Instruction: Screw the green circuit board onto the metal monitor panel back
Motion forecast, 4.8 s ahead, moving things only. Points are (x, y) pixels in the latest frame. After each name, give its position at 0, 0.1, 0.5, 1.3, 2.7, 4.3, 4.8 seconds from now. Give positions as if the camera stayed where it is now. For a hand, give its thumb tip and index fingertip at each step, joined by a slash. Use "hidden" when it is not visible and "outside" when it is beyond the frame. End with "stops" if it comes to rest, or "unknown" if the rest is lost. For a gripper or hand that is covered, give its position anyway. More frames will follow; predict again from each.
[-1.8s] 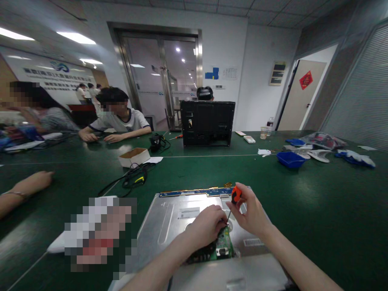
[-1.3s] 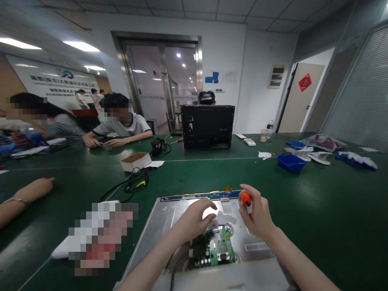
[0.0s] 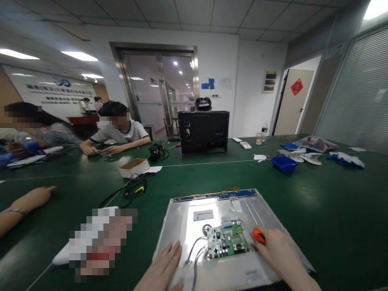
orange and black screwdriver: (259, 236) (262, 231) (276, 218) (300, 204) (298, 198) (322, 206) (322, 206)
metal monitor panel: (223, 238) (229, 237) (263, 229) (284, 218) (297, 207) (302, 203) (301, 203)
right hand: (258, 238)/(255, 239) (261, 233)/(257, 232) (271, 215)/(271, 220) (298, 205)/(297, 206) (288, 198)/(296, 201) (314, 206)/(310, 207) unknown

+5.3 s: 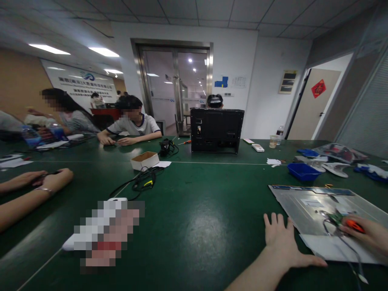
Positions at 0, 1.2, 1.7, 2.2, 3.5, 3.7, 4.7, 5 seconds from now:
orange and black screwdriver: (355, 226) hidden hidden hidden hidden outside (261, 272) (259, 266)
metal monitor panel: (332, 220) hidden hidden hidden (246, 245) (234, 246) (211, 246) (211, 246)
left hand: (331, 267)/(291, 217) outside/(271, 259) (218, 288)/(214, 253) (218, 289)/(216, 254) (212, 229)/(216, 225) (202, 233)/(207, 227) (180, 226)/(190, 220) (185, 221)/(188, 225)

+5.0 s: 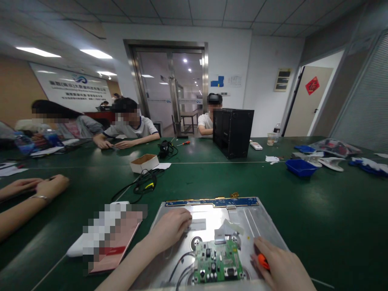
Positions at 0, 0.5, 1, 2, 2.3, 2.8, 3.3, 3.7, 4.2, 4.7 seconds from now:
orange and black screwdriver: (263, 261) (246, 233) (245, 231) (205, 215) (204, 218) (224, 215) (207, 217) (203, 220) (218, 218) (252, 278)
left hand: (188, 221)/(191, 225) (184, 246)/(190, 240) (189, 234)/(191, 236) (182, 257)/(184, 256) (187, 270)/(186, 262) (189, 271)/(187, 267) (193, 228)/(195, 231) (192, 230)/(196, 231) (193, 228)/(196, 227) (191, 229)/(195, 226)
right hand: (256, 258)/(250, 242) (241, 254)/(235, 237) (245, 240)/(244, 242) (205, 223)/(206, 223) (199, 231)/(201, 226) (221, 229)/(219, 226) (206, 225)/(204, 226) (200, 229)/(200, 225) (213, 226)/(210, 222) (246, 265)/(230, 259)

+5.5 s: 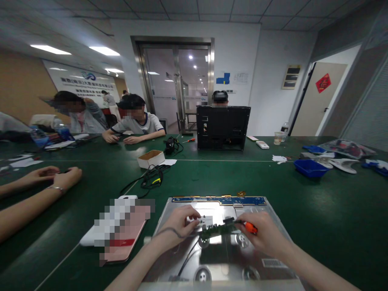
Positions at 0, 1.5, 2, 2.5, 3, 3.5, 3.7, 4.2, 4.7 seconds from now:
orange and black screwdriver: (251, 229) (273, 234) (250, 218) (247, 224) stops
green circuit board: (219, 230) (226, 259) stops
left hand: (198, 221)/(200, 222) (206, 265)/(209, 241) (205, 266)/(208, 241) (198, 220)/(200, 218) (198, 225)/(198, 228) (204, 238)/(207, 240) (203, 239)/(207, 243) stops
right hand: (237, 225)/(238, 233) (253, 233)/(244, 222) (244, 192)/(234, 212) (243, 199)/(234, 218) stops

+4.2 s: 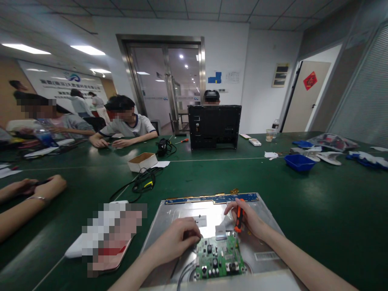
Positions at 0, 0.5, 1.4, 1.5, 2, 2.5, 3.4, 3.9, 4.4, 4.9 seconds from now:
orange and black screwdriver: (238, 222) (239, 222) (238, 222) (238, 222) (245, 214) (244, 213) (210, 195) (202, 206) (200, 208) (199, 210)
right hand: (235, 197)/(227, 215) (234, 198)/(226, 215) (235, 198)/(226, 215) (234, 198)/(226, 214) (241, 189)/(232, 206) (241, 190)/(233, 206) (205, 203)/(214, 177) (200, 214)/(202, 189) (200, 216)/(200, 192) (200, 219)/(199, 194)

